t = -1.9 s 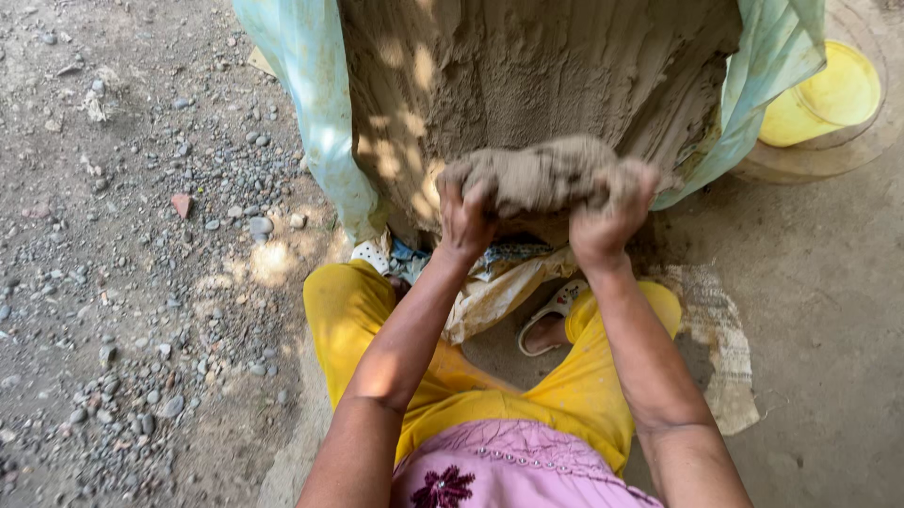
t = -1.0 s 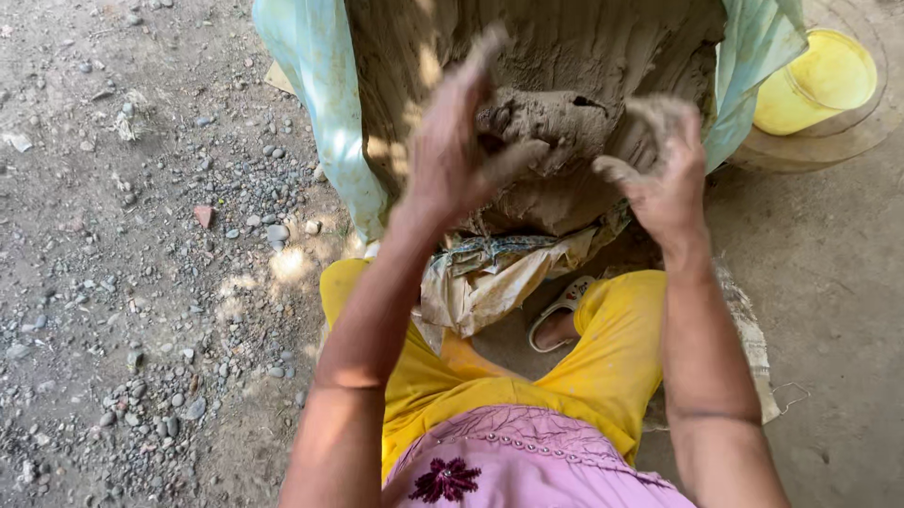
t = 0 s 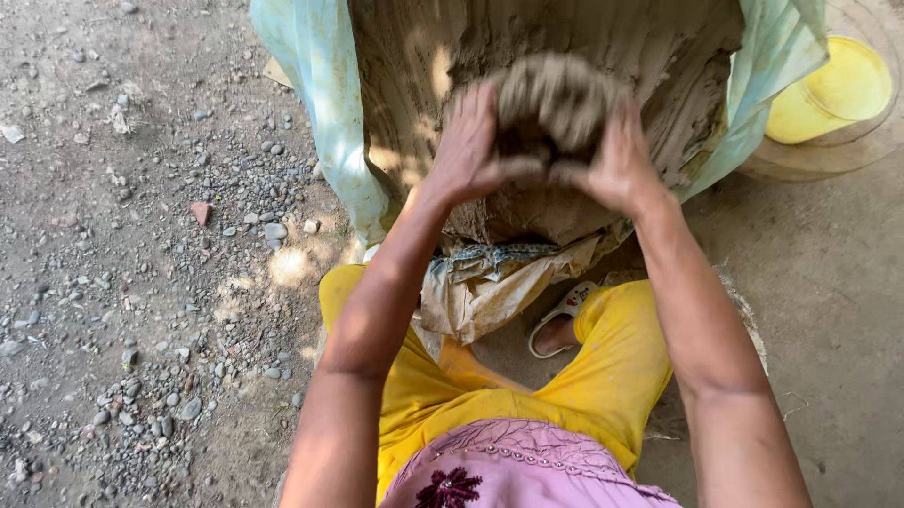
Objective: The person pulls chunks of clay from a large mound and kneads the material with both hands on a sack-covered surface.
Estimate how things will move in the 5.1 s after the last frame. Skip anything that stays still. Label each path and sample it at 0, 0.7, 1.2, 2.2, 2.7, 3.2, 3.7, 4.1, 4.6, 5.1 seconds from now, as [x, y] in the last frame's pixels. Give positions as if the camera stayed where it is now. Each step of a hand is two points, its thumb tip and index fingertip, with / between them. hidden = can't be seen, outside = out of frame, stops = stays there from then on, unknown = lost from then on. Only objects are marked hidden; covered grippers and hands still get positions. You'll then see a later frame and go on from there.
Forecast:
lump of brown clay: [551, 107] [554, 98] [560, 167] [571, 87] [563, 150] [588, 69] [565, 174] [580, 100] [586, 115] [572, 142]
left hand: [522, 152]/[498, 72] [513, 104]/[515, 57] [553, 225]/[517, 111] [529, 90]/[538, 40] [539, 166]/[553, 115] [518, 43]/[535, 40] [535, 206]/[544, 133] [536, 81]/[552, 62] [552, 163]/[560, 64] [548, 177]/[578, 132]
right hand: [554, 176]/[612, 80] [595, 101]/[597, 66] [564, 226]/[622, 130] [602, 134]/[624, 62] [555, 178]/[611, 132] [601, 70]/[625, 50] [560, 229]/[600, 167] [581, 120]/[622, 77] [581, 164]/[630, 95] [603, 161]/[600, 137]

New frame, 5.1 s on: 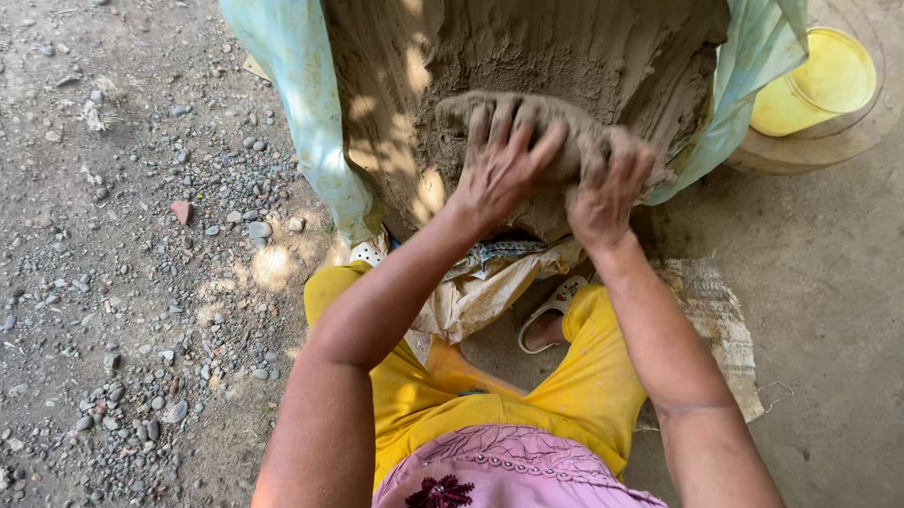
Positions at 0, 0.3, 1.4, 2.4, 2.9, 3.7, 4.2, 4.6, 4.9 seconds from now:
lump of brown clay: [554, 137] [581, 75] [586, 101] [564, 103] [577, 226] [548, 137] [542, 122] [559, 72] [549, 74]
left hand: [530, 173]/[560, 126] [534, 50]/[554, 34] [554, 74]/[576, 57] [474, 116]/[491, 77] [510, 169]/[556, 152] [551, 162]/[497, 62] [514, 133]/[507, 83] [502, 92]/[507, 20] [521, 83]/[498, 28]
right hand: [586, 156]/[581, 132] [622, 82]/[617, 45] [595, 104]/[612, 72] [621, 112]/[624, 80] [566, 266]/[609, 238] [554, 184]/[626, 96] [583, 138]/[592, 90] [587, 100]/[594, 53] [564, 110]/[603, 57]

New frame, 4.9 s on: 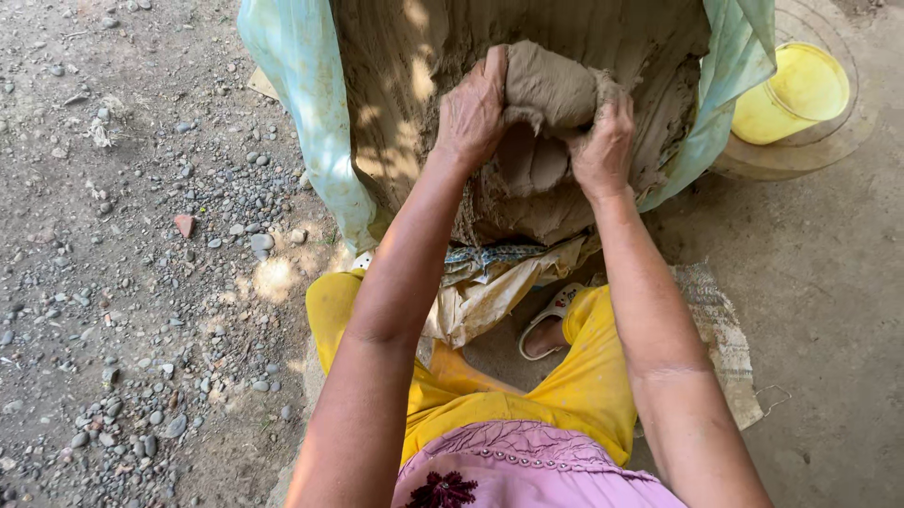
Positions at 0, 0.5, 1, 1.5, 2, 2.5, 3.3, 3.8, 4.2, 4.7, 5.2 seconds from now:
lump of brown clay: [547, 90] [552, 69] [552, 74] [553, 69] [554, 73] [553, 77] [553, 74] [541, 166] [553, 142] [565, 86] [553, 169]
left hand: [520, 99]/[499, 49] [513, 72]/[493, 42] [527, 79]/[495, 47] [540, 73]/[498, 49] [516, 78]/[497, 49] [509, 77]/[492, 33] [494, 85]/[496, 51] [536, 208]/[492, 123] [509, 147]/[529, 107] [511, 93]/[520, 58] [528, 189]/[537, 126]
right hand: [561, 122]/[595, 75] [573, 129]/[593, 113] [526, 154]/[560, 115] [535, 150]/[568, 113] [589, 170]/[598, 166] [762, 251]/[768, 239] [704, 166]/[708, 157] [548, 218]/[573, 133] [560, 157]/[584, 113] [591, 90]/[596, 69] [581, 172]/[585, 143]

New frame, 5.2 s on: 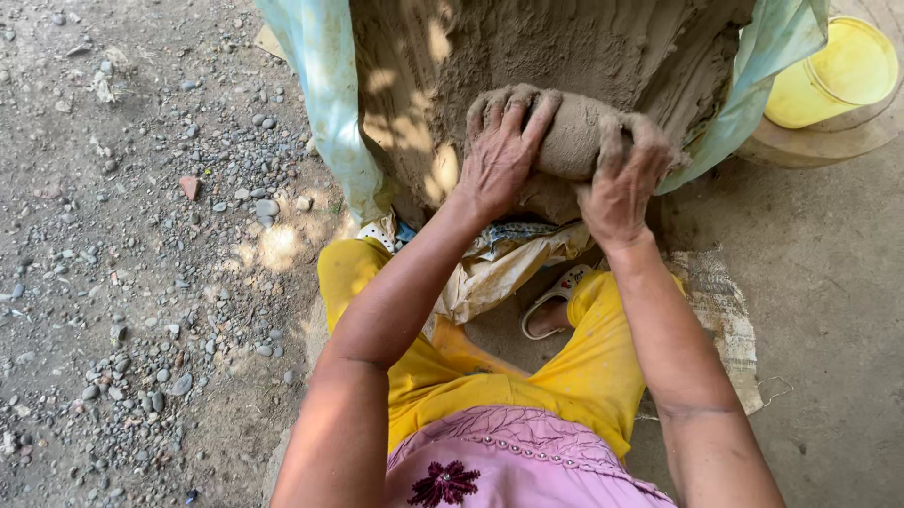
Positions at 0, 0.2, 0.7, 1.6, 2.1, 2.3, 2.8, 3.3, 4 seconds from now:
lump of brown clay: [571, 137] [583, 80] [590, 70] [611, 37] [577, 138] [565, 150] [613, 40] [580, 90] [555, 215]
left hand: [542, 158]/[556, 87] [535, 68]/[553, 37] [575, 110]/[559, 6] [541, 20]/[556, 15] [570, 167]/[584, 80] [546, 175]/[583, 110] [560, 24]/[575, 10] [547, 184]/[508, 117] [526, 199]/[503, 163]
right hand: [600, 142]/[608, 109] [609, 90]/[631, 47] [588, 119]/[645, 48] [655, 48]/[653, 18] [548, 216]/[583, 176] [571, 178]/[603, 138] [650, 63]/[644, 36] [645, 79]/[623, 62] [590, 220]/[610, 219]

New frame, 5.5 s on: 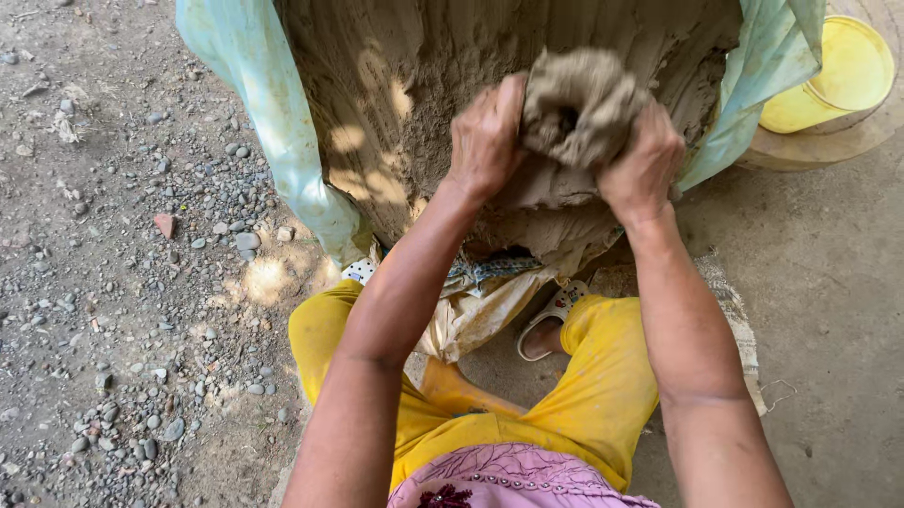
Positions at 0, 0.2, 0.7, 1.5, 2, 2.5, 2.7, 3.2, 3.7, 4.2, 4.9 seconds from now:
lump of brown clay: [576, 110] [584, 79] [563, 220] [601, 90] [562, 218] [600, 105] [608, 85] [561, 207] [601, 102] [577, 210] [606, 105]
left hand: [531, 122]/[520, 76] [513, 112]/[513, 60] [559, 293]/[549, 175] [535, 91]/[551, 50] [541, 261]/[560, 177] [525, 72]/[544, 69] [536, 71]/[555, 52] [533, 238]/[553, 180] [538, 77]/[553, 65] [545, 260]/[564, 138] [548, 74]/[557, 77]
right hand: [599, 116]/[625, 90] [608, 97]/[620, 77] [554, 260]/[602, 189] [602, 110]/[636, 82] [546, 245]/[598, 211] [604, 115]/[630, 88] [621, 106]/[646, 74] [563, 254]/[584, 216] [622, 102]/[632, 81] [557, 267]/[622, 204] [630, 105]/[636, 80]

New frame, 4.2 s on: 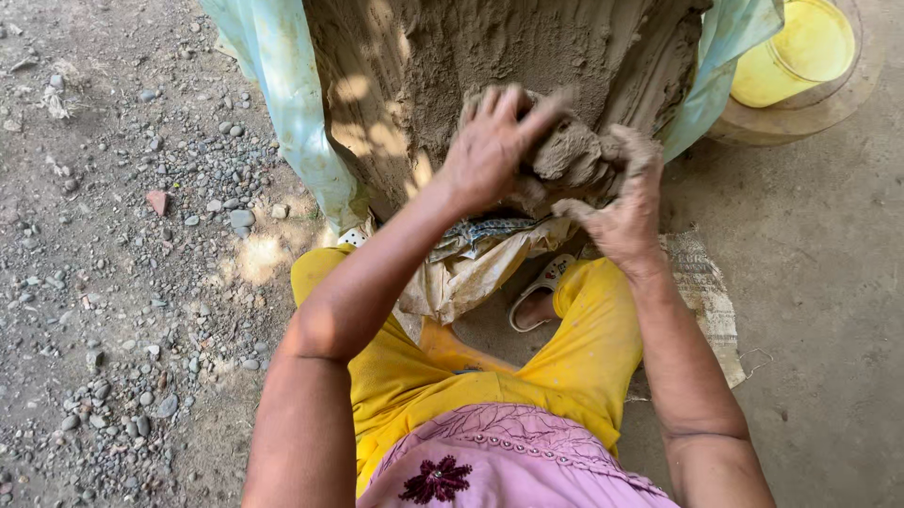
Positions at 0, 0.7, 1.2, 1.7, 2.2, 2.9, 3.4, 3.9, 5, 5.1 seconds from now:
lump of brown clay: [565, 150] [591, 63] [566, 159] [578, 99] [581, 123] [582, 90] [593, 92] [595, 83] [576, 88] [577, 81]
left hand: [536, 203]/[553, 83] [537, 33]/[545, 36] [530, 183]/[561, 133] [545, 70]/[573, 43] [550, 143]/[564, 79] [546, 65]/[566, 39] [532, 45]/[556, 27] [537, 44]/[559, 15] [546, 118]/[502, 18] [547, 128]/[527, 42]
right hand: [547, 208]/[606, 135] [612, 64]/[617, 39] [552, 204]/[607, 158] [588, 98]/[611, 77] [561, 159]/[610, 108] [607, 96]/[616, 77] [617, 161]/[650, 134] [620, 107]/[633, 125] [627, 120]/[644, 101] [639, 112]/[650, 98]

